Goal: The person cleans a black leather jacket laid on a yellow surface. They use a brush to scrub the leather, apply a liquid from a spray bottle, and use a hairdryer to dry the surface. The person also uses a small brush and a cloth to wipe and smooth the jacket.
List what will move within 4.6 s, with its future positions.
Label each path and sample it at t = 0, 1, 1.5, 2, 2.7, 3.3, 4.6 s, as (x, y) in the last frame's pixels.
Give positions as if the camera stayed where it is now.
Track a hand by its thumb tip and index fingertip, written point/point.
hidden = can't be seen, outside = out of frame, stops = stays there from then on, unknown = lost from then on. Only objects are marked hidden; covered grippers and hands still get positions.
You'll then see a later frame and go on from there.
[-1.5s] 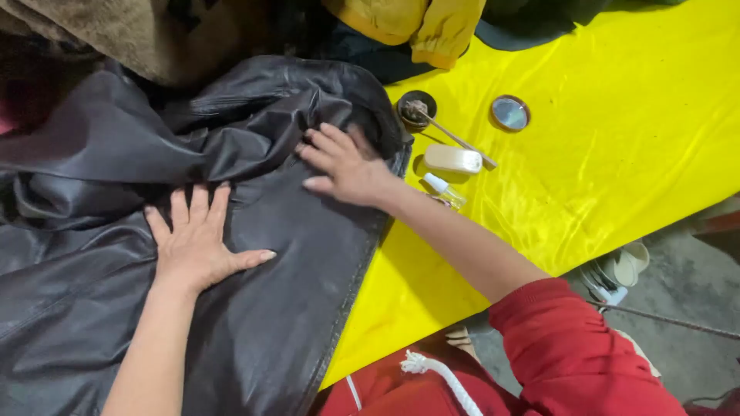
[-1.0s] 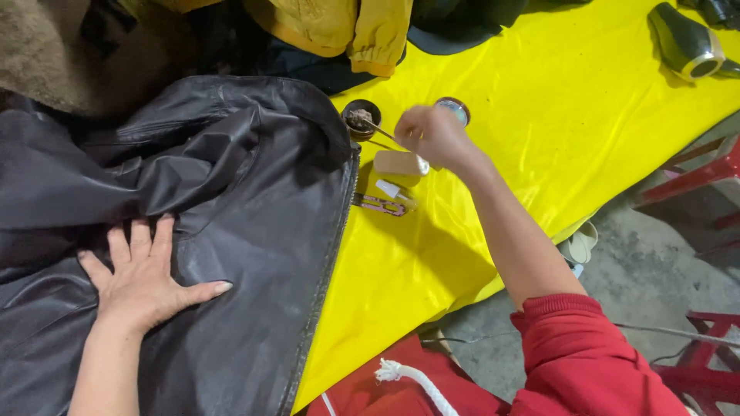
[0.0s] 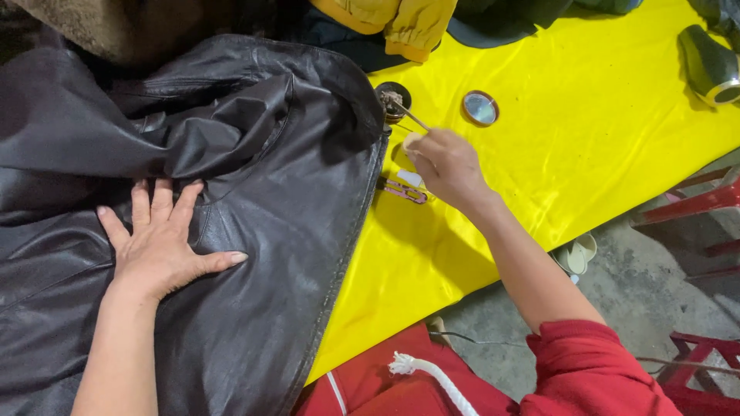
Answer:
black leather jacket: (179, 214) (171, 227) (167, 229) (165, 235) (161, 227) (160, 231) (165, 237)
long-handled wooden applicator brush: (425, 127) hidden hidden (306, 199) (316, 200) (299, 214) (306, 188)
left hand: (245, 257)/(196, 181) (245, 259)/(188, 182) (248, 261)/(194, 182) (246, 264)/(195, 184) (243, 271)/(192, 184) stops
right hand: (415, 149)/(411, 154) (394, 119)/(380, 94) (293, 186)/(276, 192) (236, 202)/(217, 201) (247, 220)/(226, 220) (234, 246)/(221, 249) (243, 187)/(231, 189)

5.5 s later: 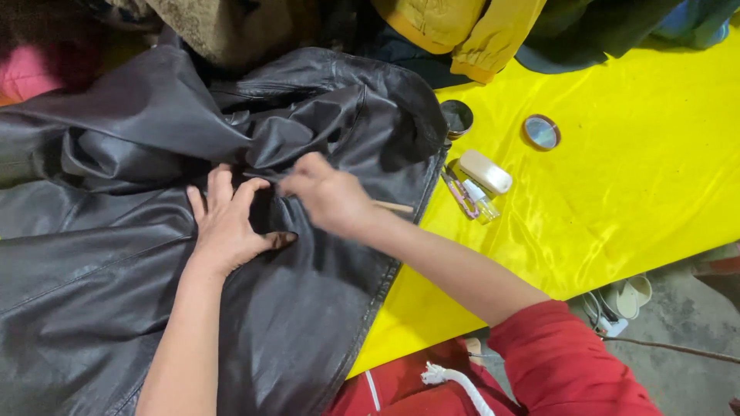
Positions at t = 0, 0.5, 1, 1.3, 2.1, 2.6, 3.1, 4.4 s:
long-handled wooden applicator brush: (364, 202) (341, 189) (387, 185) (395, 175) (357, 206) (333, 224) (423, 174) (496, 149)
left hand: (291, 243)/(266, 187) (294, 245)/(249, 171) (296, 245)/(265, 184) (300, 251)/(265, 179) (274, 253)/(259, 181) (274, 261)/(253, 184) (276, 256)/(249, 183) (292, 251)/(254, 179)
right hand: (295, 191)/(284, 191) (282, 185)/(271, 183) (326, 169)/(314, 164) (341, 159)/(331, 154) (293, 218)/(290, 215) (275, 241)/(260, 236) (356, 164)/(338, 167) (472, 181)/(474, 194)

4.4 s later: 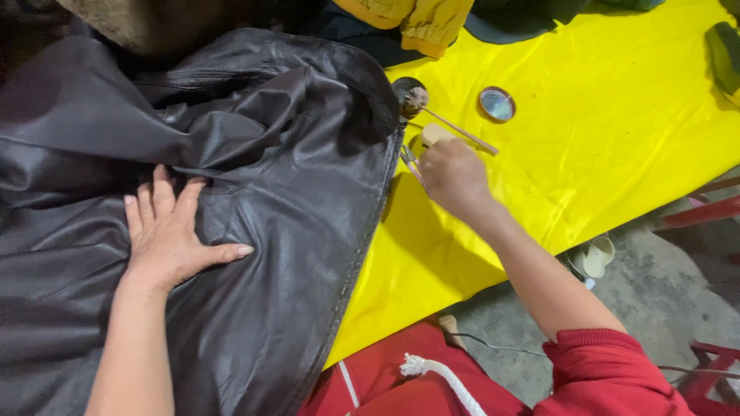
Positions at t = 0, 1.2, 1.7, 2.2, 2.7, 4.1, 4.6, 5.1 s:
black leather jacket: (191, 214) (183, 226) (171, 229) (171, 225) (171, 225) (177, 228) (174, 224) (174, 223)
small pink thread snips: (414, 168) hidden (244, 200) (241, 192) (259, 178) (237, 227) (271, 207) (272, 206)
left hand: (249, 252)/(199, 179) (216, 200)/(195, 205) (211, 198)/(206, 205) (203, 194)/(205, 215) (205, 197)/(203, 217) (194, 220)/(198, 227) stops
right hand: (432, 162)/(435, 175) (374, 182)/(356, 160) (248, 207)/(234, 188) (222, 213)/(216, 217) (238, 183)/(227, 184) (229, 238)/(215, 221) (241, 186)/(233, 196) (237, 238)/(229, 234)

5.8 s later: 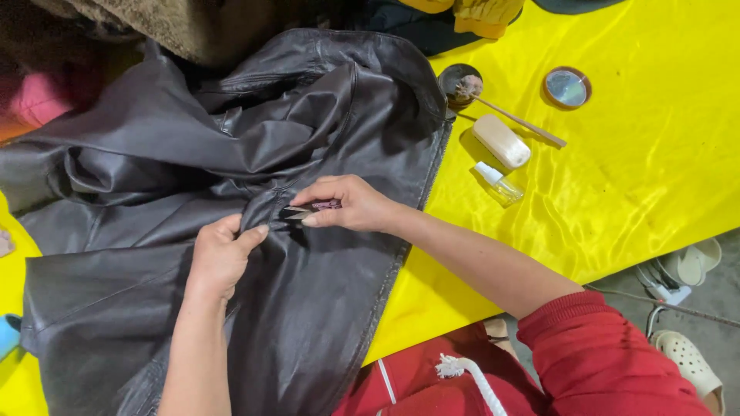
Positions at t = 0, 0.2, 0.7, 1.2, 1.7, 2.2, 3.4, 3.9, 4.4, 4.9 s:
black leather jacket: (234, 214) (233, 209) (233, 208) (233, 202) (233, 201) (236, 195) (251, 181) (243, 192) (237, 199) (231, 208)
small pink thread snips: (314, 208) (309, 209) (318, 188) (343, 174) (345, 172) (329, 174) (345, 159) (352, 166) (350, 154) (303, 140)
left hand: (260, 228)/(259, 227) (253, 230)/(247, 224) (264, 241)/(253, 226) (266, 199)/(266, 205) (303, 177)/(248, 170) (283, 169)/(281, 173) (284, 175)/(279, 191) (319, 219)/(285, 148) (313, 224)/(280, 152) (267, 221)/(260, 217)
right hand: (305, 222)/(291, 201) (298, 218)/(287, 200) (300, 193)/(293, 178) (327, 154)/(327, 162) (329, 166)/(325, 173) (318, 180)/(309, 160) (344, 169)/(333, 158) (342, 174)/(336, 162) (339, 157)/(336, 143) (290, 147)/(288, 153)

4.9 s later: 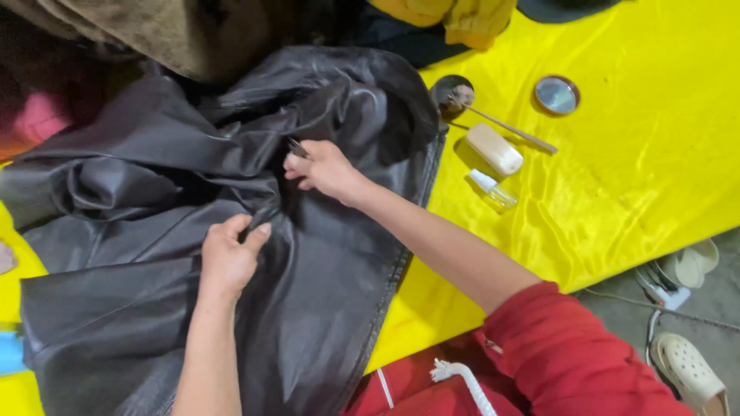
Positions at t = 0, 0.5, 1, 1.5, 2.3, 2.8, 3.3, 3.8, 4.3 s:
black leather jacket: (231, 220) (231, 227) (230, 228) (231, 228) (228, 237) (225, 240) (224, 236) (236, 231) (236, 229)
small pink thread snips: (301, 151) (295, 191) (289, 235) (322, 223) (348, 210) (369, 214) (391, 218) (415, 223) (365, 220)
left hand: (267, 232)/(260, 227) (255, 217)/(258, 219) (247, 220)/(248, 218) (248, 220)/(244, 209) (209, 297)/(202, 274) (266, 345)/(191, 289) (263, 349)/(195, 293) (263, 342)/(230, 302) (281, 209)/(239, 197)
right hand: (288, 158)/(286, 165) (296, 236)/(298, 236) (281, 249)/(271, 222) (309, 238)/(299, 213) (351, 213)/(336, 201) (281, 255)/(253, 252) (294, 317)/(256, 317) (414, 225)/(393, 215) (347, 230)/(333, 207)

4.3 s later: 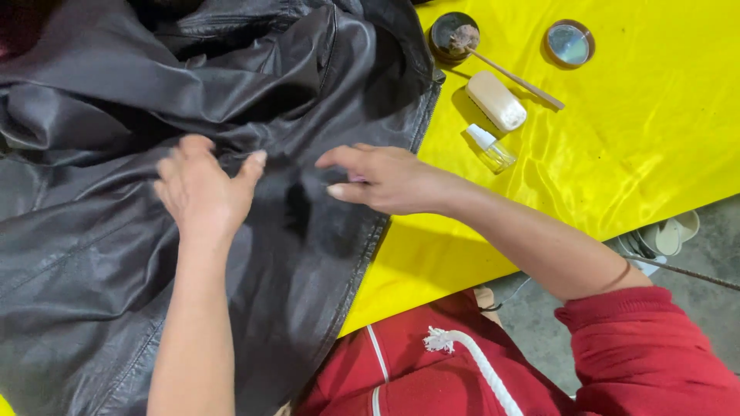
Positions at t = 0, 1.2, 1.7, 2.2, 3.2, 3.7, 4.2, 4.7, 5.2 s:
black leather jacket: (208, 185) (202, 177) (201, 176) (201, 178) (203, 169) (210, 163) (211, 158) (208, 164) (213, 160)
small pink thread snips: (353, 178) (263, 165) (271, 180) (266, 181) (335, 113) (322, 199) (318, 214) (347, 100) (332, 115)
left hand: (258, 164)/(210, 149) (223, 162)/(220, 156) (222, 159)/(218, 155) (225, 157)/(221, 156) (222, 154)/(217, 155) (304, 162)/(299, 159) (261, 107)/(246, 71) (301, 181)/(263, 101) (306, 186)/(259, 100)
right hand: (332, 189)/(317, 162) (262, 168)/(251, 160) (264, 196)/(245, 169) (258, 189)/(241, 167) (324, 122)/(322, 102) (328, 209)/(329, 199) (337, 209)/(320, 186) (318, 81)/(304, 85) (299, 126)/(292, 78)

